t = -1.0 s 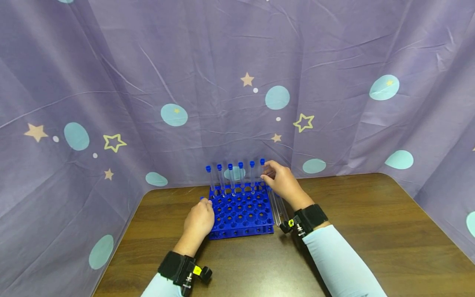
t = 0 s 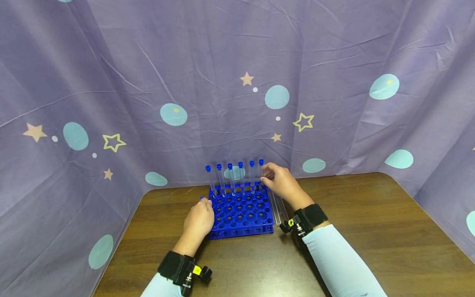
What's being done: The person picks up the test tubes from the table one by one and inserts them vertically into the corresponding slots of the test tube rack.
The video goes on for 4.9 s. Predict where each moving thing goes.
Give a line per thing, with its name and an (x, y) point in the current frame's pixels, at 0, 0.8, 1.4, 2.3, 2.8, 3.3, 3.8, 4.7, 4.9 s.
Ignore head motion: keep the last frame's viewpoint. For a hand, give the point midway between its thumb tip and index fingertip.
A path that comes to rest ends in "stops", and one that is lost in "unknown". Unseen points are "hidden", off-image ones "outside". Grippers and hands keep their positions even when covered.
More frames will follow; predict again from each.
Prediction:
left hand: (204, 204) (204, 204) (204, 203) (194, 206) (194, 210) (195, 212) (193, 212) (187, 206) (186, 208)
right hand: (255, 174) (256, 175) (256, 176) (263, 185) (263, 195) stops

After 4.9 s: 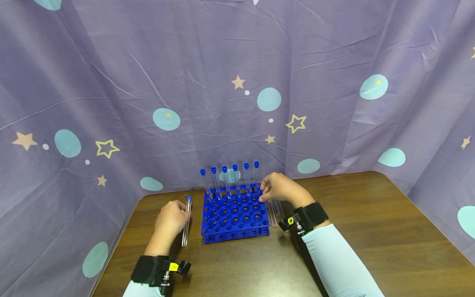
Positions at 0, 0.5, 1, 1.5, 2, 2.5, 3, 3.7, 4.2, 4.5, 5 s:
clear test tube with blue cap: (187, 221) (183, 216) (180, 203) (183, 194) (187, 184) (193, 179) (200, 183) (206, 192) stops
left hand: (182, 212) (177, 205) (173, 197) (174, 187) (179, 179) (185, 174) (192, 178) (198, 186) (199, 189) stops

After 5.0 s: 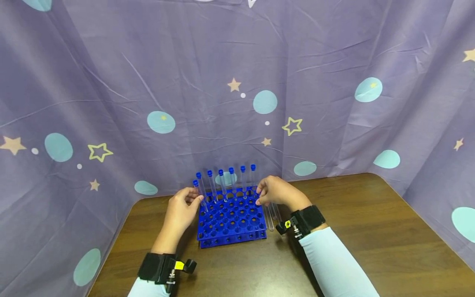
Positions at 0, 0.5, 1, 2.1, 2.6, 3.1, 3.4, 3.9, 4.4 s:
clear test tube with blue cap: (278, 216) (278, 216) (278, 216) (278, 216) (278, 215) (281, 212) (284, 210) stops
left hand: (194, 194) (193, 204) (197, 213) stops
right hand: (252, 200) (252, 199) (252, 200) (256, 195) (269, 201) (272, 202) stops

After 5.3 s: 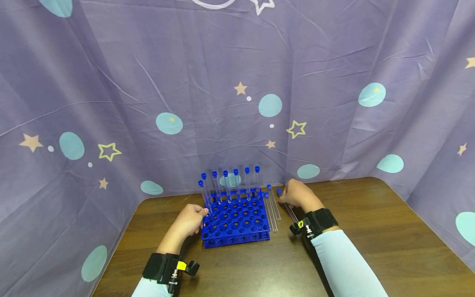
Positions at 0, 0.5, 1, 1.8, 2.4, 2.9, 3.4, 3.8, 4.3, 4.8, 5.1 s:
clear test tube with blue cap: (289, 209) (288, 202) (284, 192) (279, 178) (278, 174) (277, 170) (265, 171) (240, 175) (219, 184) (217, 191) (217, 195)
right hand: (278, 202) (276, 192) (276, 181) (273, 173) (273, 168) (272, 165) (261, 165) (236, 172) (213, 179) (208, 186) (208, 191)

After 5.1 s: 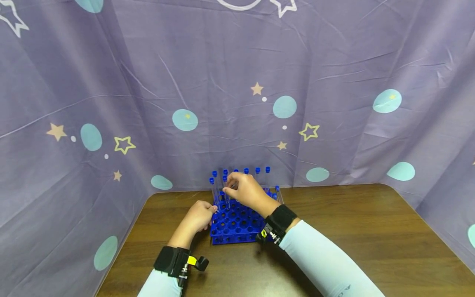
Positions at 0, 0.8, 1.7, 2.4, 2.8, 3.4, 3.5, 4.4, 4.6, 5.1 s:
clear test tube with blue cap: (280, 196) (280, 196) (280, 196) (280, 196) (280, 196) (280, 196) (280, 196) (301, 202) stops
right hand: (219, 189) (220, 192) (241, 189) (273, 172) (276, 179) (279, 189) (279, 191) (278, 198) stops

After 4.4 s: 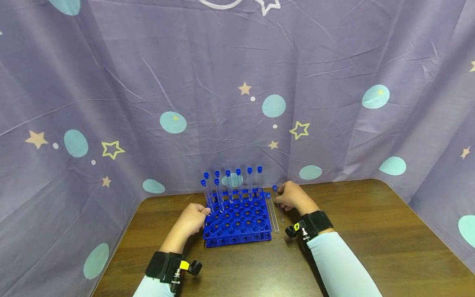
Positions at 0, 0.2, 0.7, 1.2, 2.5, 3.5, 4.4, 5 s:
clear test tube with blue cap: (279, 204) (280, 204) (281, 204) (281, 203) (281, 198) (281, 188) (280, 175) (282, 171)
right hand: (271, 197) (272, 197) (272, 197) (272, 197) (274, 193) (273, 181) (273, 172) (274, 168)

